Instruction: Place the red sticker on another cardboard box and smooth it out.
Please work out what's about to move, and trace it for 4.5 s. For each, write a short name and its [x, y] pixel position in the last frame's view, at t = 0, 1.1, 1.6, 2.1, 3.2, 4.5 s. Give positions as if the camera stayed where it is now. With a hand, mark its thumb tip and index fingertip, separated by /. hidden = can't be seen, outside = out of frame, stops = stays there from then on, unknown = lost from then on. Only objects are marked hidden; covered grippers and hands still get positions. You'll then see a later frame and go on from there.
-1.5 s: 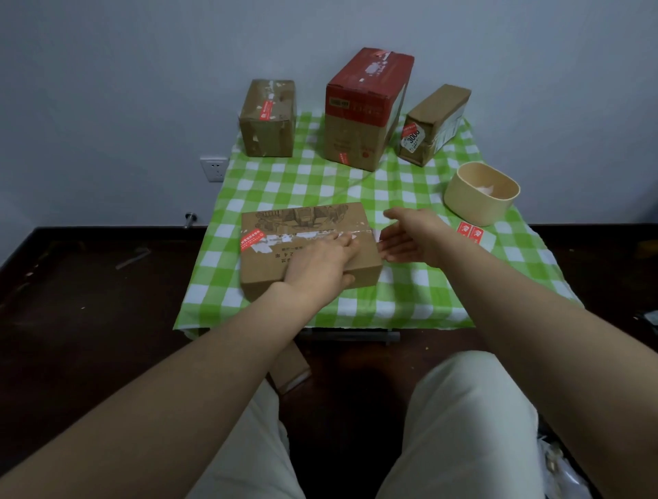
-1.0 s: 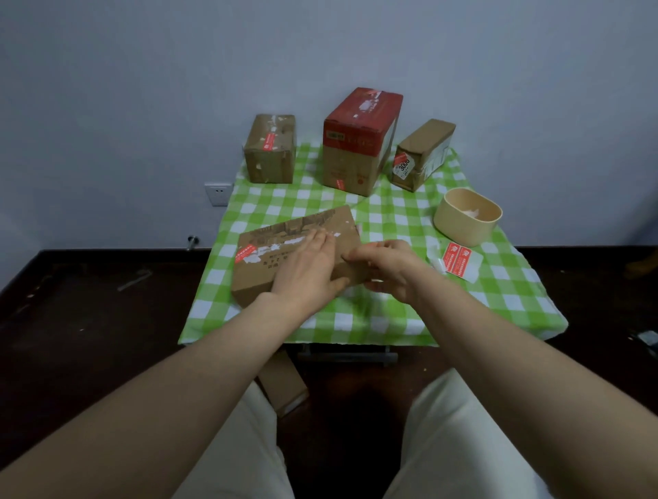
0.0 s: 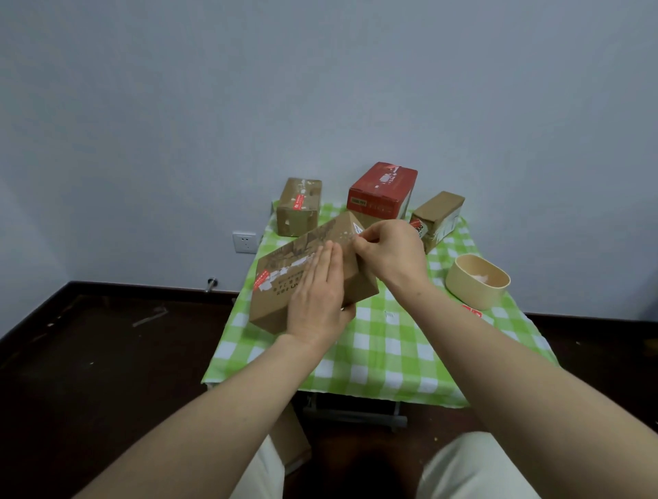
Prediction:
flat brown printed cardboard box: [306, 271] [326, 269] [332, 269] [335, 268] [344, 258] [341, 324]
red strip sticker: [359, 236] [367, 232] [370, 227] [377, 223] [398, 204] [377, 309]
left hand: [347, 319]/[330, 254] [360, 297]/[332, 236] [363, 297]/[330, 237] [364, 299]/[331, 239] [362, 294]/[324, 238] [385, 297]/[380, 303]
right hand: [356, 233]/[356, 244] [369, 228]/[369, 236] [379, 222]/[373, 230] [386, 218]/[381, 222] [410, 207]/[391, 214] [386, 310]/[377, 304]

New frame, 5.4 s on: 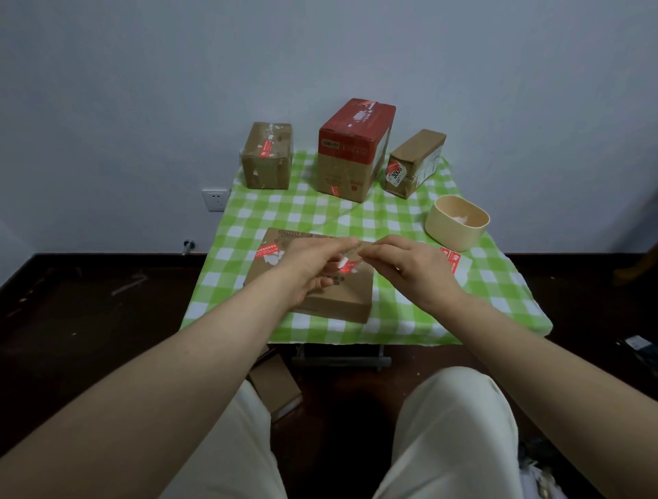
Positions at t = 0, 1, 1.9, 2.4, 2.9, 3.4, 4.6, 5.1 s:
red strip sticker: [349, 264] [361, 233] [356, 254] [349, 257] [348, 258] [348, 258] hidden [336, 261]
left hand: [358, 242]/[350, 249] [345, 237]/[349, 224] [339, 256]/[329, 243] [338, 255]/[326, 245] [337, 256]/[325, 246] [337, 256]/[325, 245] [353, 308]/[351, 253] [340, 313]/[335, 248]
right hand: [368, 255]/[360, 247] [381, 230]/[374, 220] [372, 258]/[377, 260] [365, 260]/[370, 266] [365, 260]/[370, 266] [364, 260]/[370, 267] [353, 307]/[351, 254] [367, 319]/[357, 257]

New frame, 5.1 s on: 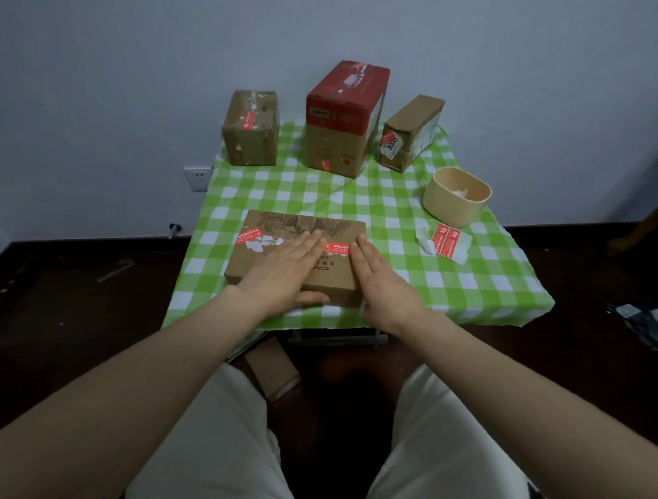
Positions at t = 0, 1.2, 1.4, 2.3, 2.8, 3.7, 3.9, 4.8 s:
flat brown printed cardboard box: [296, 253] [296, 253] [296, 253] [296, 253] [302, 227] [276, 208] [271, 211] [269, 209]
torn red sticker: [249, 236] [249, 236] [249, 236] [249, 236] [249, 236] [308, 184] stops
left hand: [336, 297]/[328, 229] [346, 307]/[333, 231] [339, 303]/[329, 229] [279, 242]/[245, 199] [277, 226]/[254, 192] [301, 219]/[289, 143] [296, 216]/[281, 141] [291, 212]/[276, 139]
right hand: [364, 302]/[352, 237] [332, 303]/[344, 234] [339, 305]/[343, 237] [362, 283]/[368, 240] [348, 247]/[357, 238] [304, 175]/[292, 162] [291, 168]/[279, 161] [284, 161]/[272, 159]

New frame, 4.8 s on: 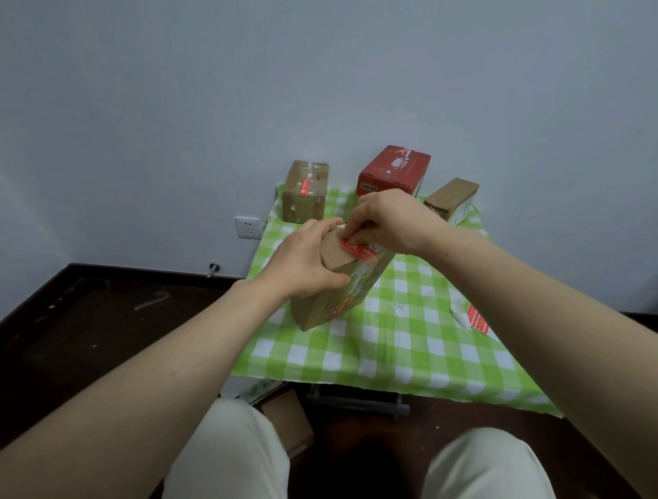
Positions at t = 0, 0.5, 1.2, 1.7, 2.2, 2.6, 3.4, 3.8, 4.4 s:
torn red sticker: [358, 250] [356, 246] [361, 244] [362, 244] [365, 245] [365, 249] [360, 256] [363, 258] [372, 244]
left hand: [349, 277]/[343, 214] [347, 274]/[339, 213] [342, 269]/[334, 211] [339, 266]/[330, 211] stops
right hand: [350, 235]/[339, 232] [349, 228]/[349, 225] [364, 224]/[359, 224] [372, 233]/[369, 232] [379, 243]/[376, 239] [384, 249]/[381, 246] [370, 266]/[368, 264] [380, 269]/[376, 268] [395, 242]/[395, 241]

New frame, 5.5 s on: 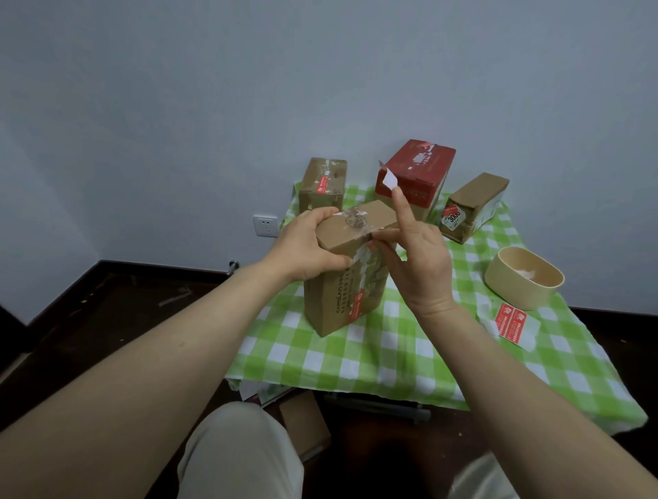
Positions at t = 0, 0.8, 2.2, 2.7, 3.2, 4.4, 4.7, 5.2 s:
flat brown printed cardboard box: [349, 270] [345, 270] [334, 309] stops
torn red sticker: [389, 178] [370, 193] [416, 237] [406, 245] [400, 280] [404, 273] [386, 284] [398, 281]
left hand: [359, 263]/[340, 212] [356, 262]/[339, 210] [304, 277]/[288, 275] [390, 278]/[388, 275] [373, 263]/[383, 273] [377, 276]/[368, 253] [387, 268]/[390, 281] [398, 286]/[401, 279]
right hand: [374, 227]/[400, 186] [377, 230]/[384, 195] [395, 278]/[429, 231] [398, 287]/[420, 242] [404, 275]/[412, 273] [409, 262]/[415, 271] [401, 289]/[398, 286] [401, 272]/[407, 292]

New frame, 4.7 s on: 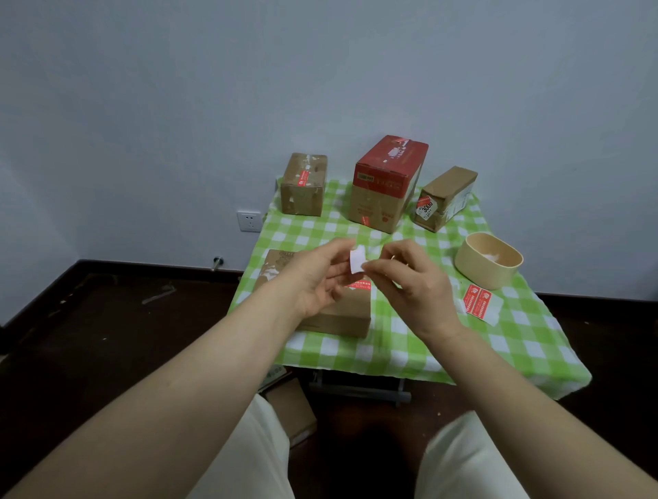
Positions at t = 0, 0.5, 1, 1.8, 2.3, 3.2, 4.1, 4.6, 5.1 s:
torn red sticker: [358, 259] [368, 257] [365, 265] [406, 258] [499, 236] [494, 258] stops
backing sheet with red stickers: [478, 302] [478, 302] [478, 302] [478, 302] [478, 302] [478, 302] [466, 307] [466, 298] [438, 278]
left hand: [359, 245]/[361, 257] [368, 261]/[371, 255] [361, 269]/[362, 265] [402, 258]/[405, 260] [473, 252]/[467, 236] [454, 295]/[473, 292] [454, 293]/[444, 279] [438, 292]/[428, 276] [426, 273]/[423, 265]
right hand: [370, 263]/[369, 261] [371, 248]/[376, 267] [368, 285]/[369, 266] [407, 259]/[410, 263] [507, 234]/[504, 238] [504, 292]/[508, 298] [477, 305]/[500, 308] [467, 305]/[478, 301] [454, 272]/[451, 272]

